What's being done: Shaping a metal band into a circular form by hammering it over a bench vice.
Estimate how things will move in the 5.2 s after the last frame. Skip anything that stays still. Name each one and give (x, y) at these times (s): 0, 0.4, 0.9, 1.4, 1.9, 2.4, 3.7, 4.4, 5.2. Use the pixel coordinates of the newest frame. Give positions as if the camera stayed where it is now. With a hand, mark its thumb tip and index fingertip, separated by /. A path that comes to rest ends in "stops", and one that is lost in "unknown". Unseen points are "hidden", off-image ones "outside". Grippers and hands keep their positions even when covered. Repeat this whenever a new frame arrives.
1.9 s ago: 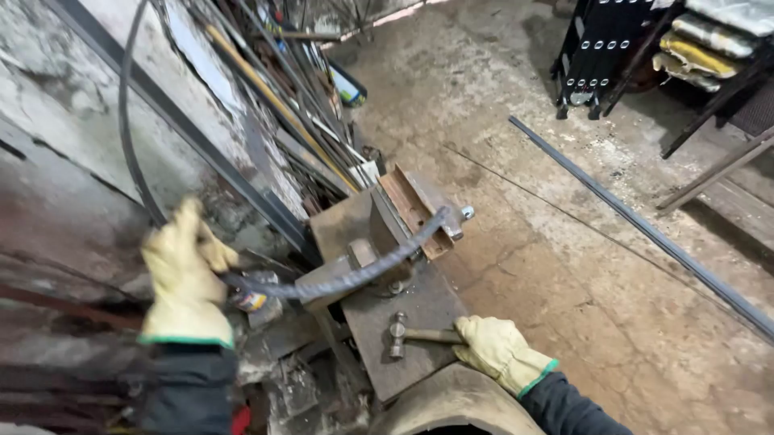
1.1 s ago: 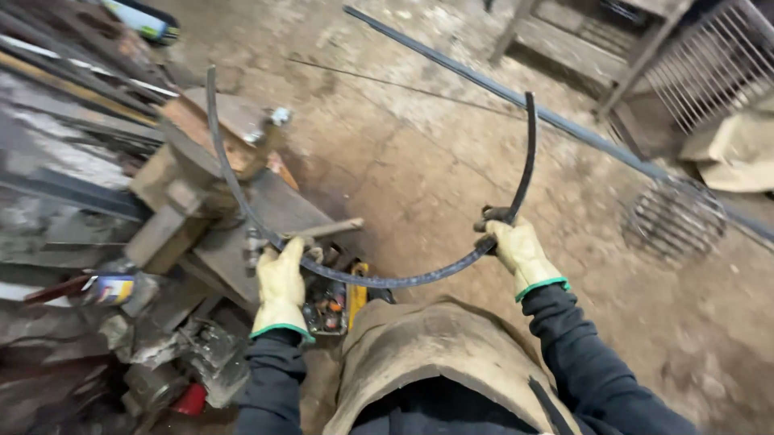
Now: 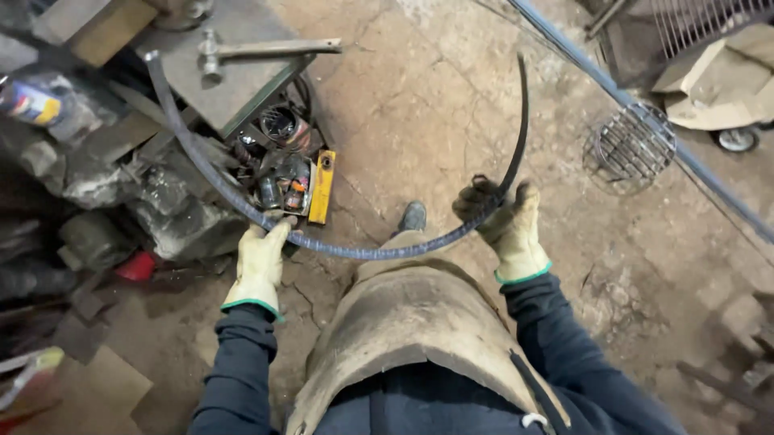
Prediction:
curved metal band: (363, 254) (377, 271) (429, 261) (434, 257) (442, 252) (375, 240) outside (25, 180) outside
ball-peen hammer with wooden handle: (264, 50) (264, 50) (264, 50) (264, 50) (264, 50) (264, 50) (280, 187) (343, 83) (339, 25)
left hand: (283, 220)/(282, 211) (287, 238)/(283, 227) (333, 243)/(322, 239) (342, 245)/(339, 227) (322, 217)/(326, 200) (363, 208)/(362, 181) outside outside outside
right hand: (535, 178)/(480, 182) (520, 149)/(470, 165) (514, 148)/(504, 170) (529, 147)/(516, 171) (620, 118)/(584, 149) (351, 146)/(316, 132) (329, 197)/(330, 178) (369, 140)/(381, 115) (333, 97)/(341, 94)

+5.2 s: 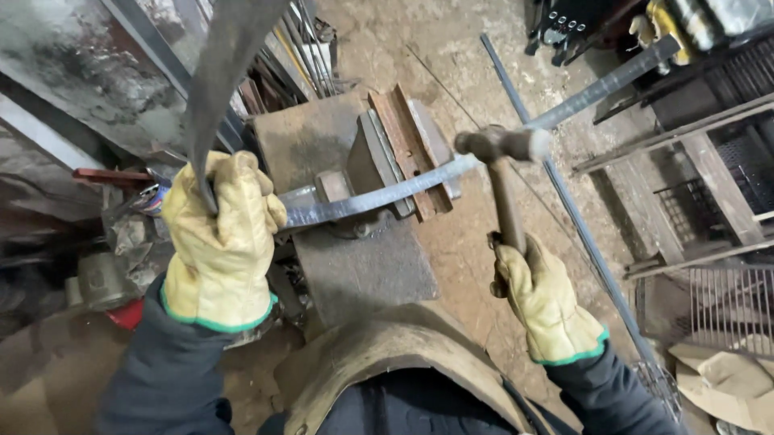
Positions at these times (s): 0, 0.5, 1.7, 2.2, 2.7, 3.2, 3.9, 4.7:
curved metal band: (314, 214) (316, 220) (313, 229) (308, 228) (279, 222) (275, 227) (269, 229) (261, 227)
ball-peen hammer with wooden handle: (505, 199) (484, 216) (480, 218) (468, 220) (473, 222) (493, 223) (489, 222) (485, 215)
left hand: (242, 160)/(250, 179) (257, 163)/(264, 173) (248, 139)/(253, 146) (240, 168)/(236, 128) (309, 195)/(315, 197) (299, 195)/(317, 209) (305, 190)/(318, 212) (288, 184)/(301, 201)
right hand: (502, 248)/(496, 243) (483, 259)/(482, 259) (498, 259)/(480, 268) (481, 265)/(481, 258) (476, 262)/(486, 271) (496, 262)/(489, 264) (490, 264)/(490, 262) (500, 270)/(494, 263)

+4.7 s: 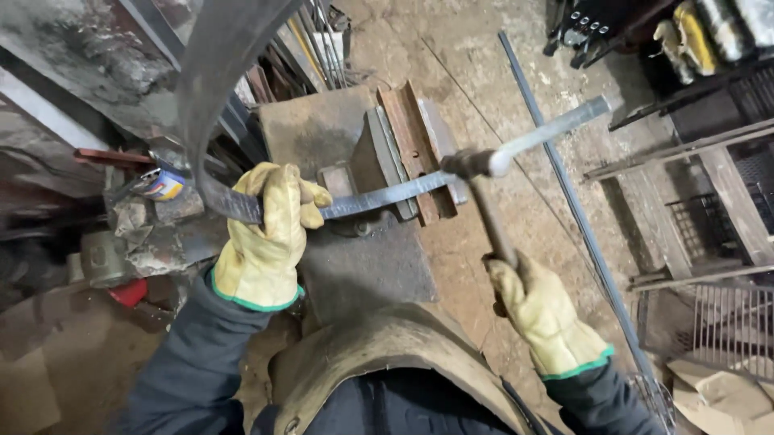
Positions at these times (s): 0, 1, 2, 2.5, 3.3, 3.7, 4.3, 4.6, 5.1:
curved metal band: (252, 209) (242, 197) (230, 190) (216, 178) (242, 195) (244, 201) (247, 204) (249, 195) (237, 203)
ball-peen hammer with wooden handle: (487, 209) (482, 213) (470, 218) (506, 199) (469, 222) (505, 230) (500, 213) (484, 214) (501, 208)
left hand: (282, 166)/(296, 184) (281, 151)/(294, 177) (272, 139)/(281, 179) (267, 127)/(279, 168) (291, 173)/(311, 194) (290, 161)/(307, 192) (297, 163)/(308, 183) (287, 147)/(300, 180) (285, 149)/(297, 187)
right hand: (499, 267)/(493, 259) (482, 264)/(485, 269) (482, 263)/(488, 259) (501, 254)/(493, 254) (477, 265)/(483, 271) (516, 261)/(500, 265) (499, 265)/(494, 267) (492, 271)/(484, 262) (506, 262)/(499, 263)

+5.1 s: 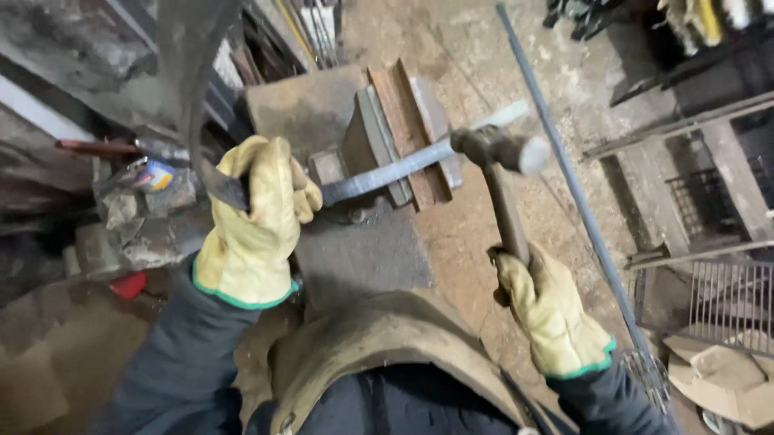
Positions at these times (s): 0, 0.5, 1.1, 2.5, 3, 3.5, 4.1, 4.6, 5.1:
curved metal band: (230, 191) (243, 190) (239, 197) (221, 176) (200, 164) (175, 159) (206, 182) (248, 187) (260, 186)
ball-peen hammer with wooden handle: (503, 199) (496, 218) (516, 216) (502, 223) (481, 209) (493, 210) (474, 212) (535, 215) (502, 227)
left hand: (280, 135)/(292, 175) (290, 146)/(307, 184) (282, 148)/(295, 182) (272, 125)/(283, 170) (252, 118)/(267, 139) (235, 105)/(247, 148) (291, 164)/(306, 177) (304, 155)/(317, 188) (305, 161)/(318, 175)
right hand: (506, 255)/(499, 256) (496, 271)/(492, 271) (505, 260)/(503, 263) (496, 266)/(489, 263) (487, 269)/(480, 269) (489, 267)/(488, 263) (477, 256)/(485, 269) (526, 264)/(512, 264) (494, 266)/(494, 266)

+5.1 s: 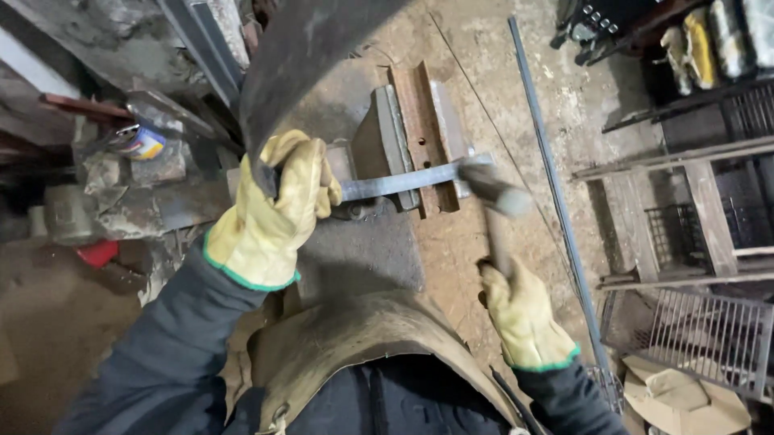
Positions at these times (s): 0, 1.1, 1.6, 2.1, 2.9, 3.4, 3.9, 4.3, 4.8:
curved metal band: (260, 173) (231, 174) (214, 171) (215, 165) (208, 149) (153, 110) (167, 201) (244, 301) (351, 348)
ball-peen hammer with wooden handle: (497, 230) (469, 220) (499, 209) (469, 221) (487, 213) (442, 265) (362, 204) stops
left hand: (309, 150)/(322, 165) (294, 145)/(299, 174) (283, 138)/(290, 169) (283, 129)/(286, 165) (279, 118)/(285, 163) (211, 80)/(225, 99) (236, 178)/(256, 217) (201, 242)/(213, 249) (297, 298)/(297, 296)
right hand: (486, 268)/(484, 268) (475, 267)/(478, 265) (494, 263)/(482, 266) (478, 266)/(477, 261) (487, 266)/(479, 271) (455, 275)/(460, 267) (431, 241)/(424, 221) (482, 226)/(471, 225) (540, 232)/(507, 230)

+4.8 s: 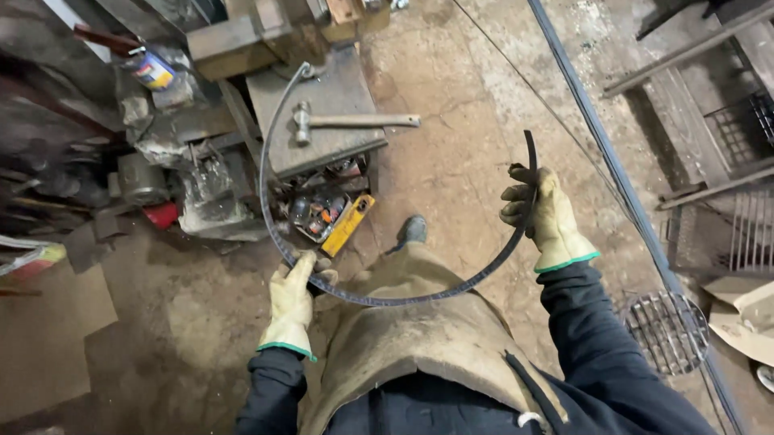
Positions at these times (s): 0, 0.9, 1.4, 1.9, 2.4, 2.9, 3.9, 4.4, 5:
curved metal band: (357, 300) (455, 313) (466, 323) (517, 357) (505, 376) (462, 362) (468, 388) outside (346, 208)
left hand: (306, 255)/(307, 255) (422, 305)/(422, 285) (419, 298)/(415, 274) (439, 301)/(438, 266) (423, 315)/(424, 278) (392, 319)/(392, 284) (383, 318)/(386, 281) (504, 406)/(503, 336) (322, 139)/(316, 154)
right hand: (549, 168)/(517, 174) (670, 222)/(625, 219) (677, 238)/(629, 228) outside/(769, 320) outside (764, 286)/(697, 266) outside/(744, 338) outside/(714, 432) (407, 206)/(420, 144)

